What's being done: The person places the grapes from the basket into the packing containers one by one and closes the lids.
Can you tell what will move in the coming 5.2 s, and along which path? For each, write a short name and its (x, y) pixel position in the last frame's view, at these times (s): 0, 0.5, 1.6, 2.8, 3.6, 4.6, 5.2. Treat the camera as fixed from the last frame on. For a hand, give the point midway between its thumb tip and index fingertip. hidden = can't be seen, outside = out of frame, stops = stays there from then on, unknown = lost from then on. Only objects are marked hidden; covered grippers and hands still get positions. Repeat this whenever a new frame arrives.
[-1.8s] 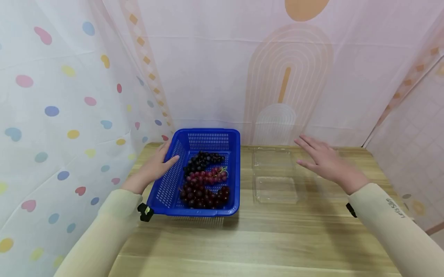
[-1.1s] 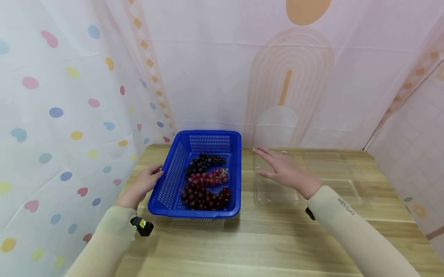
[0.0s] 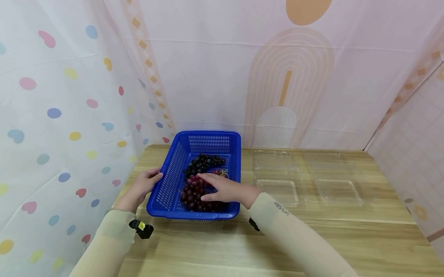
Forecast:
dark red grape bunch: (201, 200) (201, 200) (201, 200) (198, 200) (199, 196) (203, 176) (225, 160)
right hand: (190, 185) (190, 188) (190, 197) (185, 194) (182, 192) (193, 176) (214, 159)

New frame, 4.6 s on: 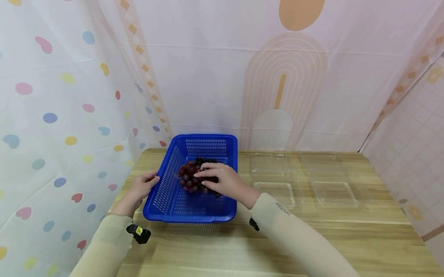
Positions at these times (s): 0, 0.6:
dark red grape bunch: (200, 178) (221, 163)
right hand: (190, 179) (211, 162)

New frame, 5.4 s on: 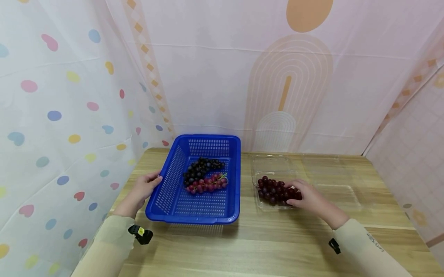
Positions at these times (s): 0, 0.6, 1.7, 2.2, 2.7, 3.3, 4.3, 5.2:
right hand: (274, 193) (271, 191) (247, 185) (247, 185) (248, 185) (250, 188) (276, 192) (275, 193)

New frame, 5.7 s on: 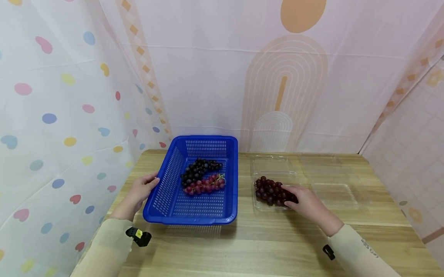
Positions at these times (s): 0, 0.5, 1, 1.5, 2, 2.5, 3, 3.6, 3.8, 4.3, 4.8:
clear plastic clamshell container: (275, 185) (275, 185) (275, 185) (275, 185) (275, 185) (275, 184) (275, 184) (276, 176) (276, 175) (277, 176) (278, 183)
left hand: (150, 174) (150, 174) (175, 158) (244, 173) (254, 185) (243, 187) stops
right hand: (272, 193) (271, 193) (279, 178) (286, 166) (285, 162) (283, 163) (282, 161) (287, 149) (289, 146) (291, 148) (295, 164)

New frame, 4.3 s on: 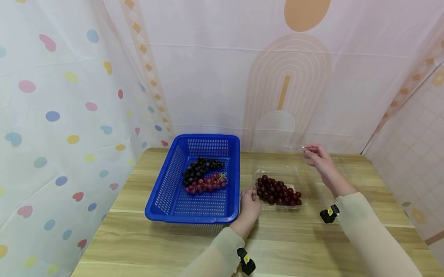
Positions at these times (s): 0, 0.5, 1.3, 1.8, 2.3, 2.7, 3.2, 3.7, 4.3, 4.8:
clear plastic clamshell container: (279, 176) (280, 182) (280, 189) stops
right hand: (294, 148) (297, 164) (296, 187) (295, 193) (295, 201) (292, 205) (291, 204) (298, 196) (295, 180) (293, 182)

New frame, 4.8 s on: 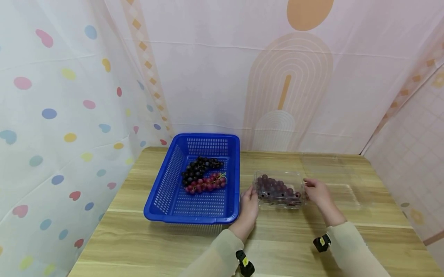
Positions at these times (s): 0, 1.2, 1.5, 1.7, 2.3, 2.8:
left hand: (243, 187) (245, 194) (246, 193) (246, 191) (259, 184) (221, 167)
right hand: (293, 182) (293, 183) (293, 182) (294, 182) (292, 175) (281, 173)

